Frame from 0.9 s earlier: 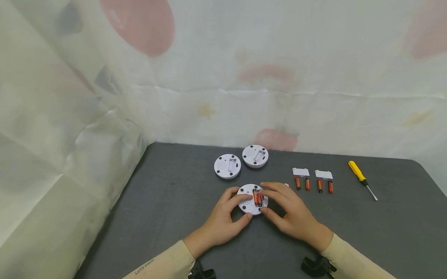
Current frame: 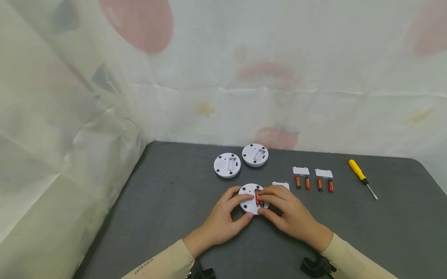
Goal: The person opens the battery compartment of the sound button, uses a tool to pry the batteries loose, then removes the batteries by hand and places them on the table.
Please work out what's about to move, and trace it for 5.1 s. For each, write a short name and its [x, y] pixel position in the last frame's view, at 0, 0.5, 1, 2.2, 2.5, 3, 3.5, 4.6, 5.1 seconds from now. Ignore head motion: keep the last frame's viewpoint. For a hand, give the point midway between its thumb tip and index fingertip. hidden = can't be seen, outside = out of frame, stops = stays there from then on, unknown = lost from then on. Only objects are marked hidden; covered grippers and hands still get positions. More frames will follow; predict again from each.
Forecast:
red battery: [262, 200] hidden hidden [272, 196] [274, 197] stops
right hand: [253, 206] [255, 202] [256, 207] [266, 202] [267, 203] [268, 201] [266, 195] [256, 204] [256, 204]

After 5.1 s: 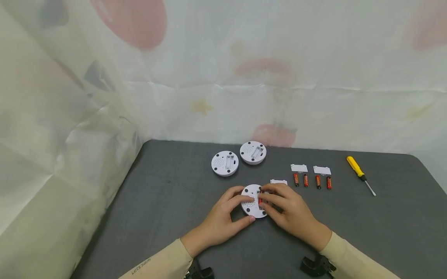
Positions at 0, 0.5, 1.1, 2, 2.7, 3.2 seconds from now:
red battery: [261, 200] [261, 198] [262, 198] [286, 197] [286, 197] hidden
right hand: [254, 202] [256, 199] [257, 197] [282, 199] [277, 198] unknown

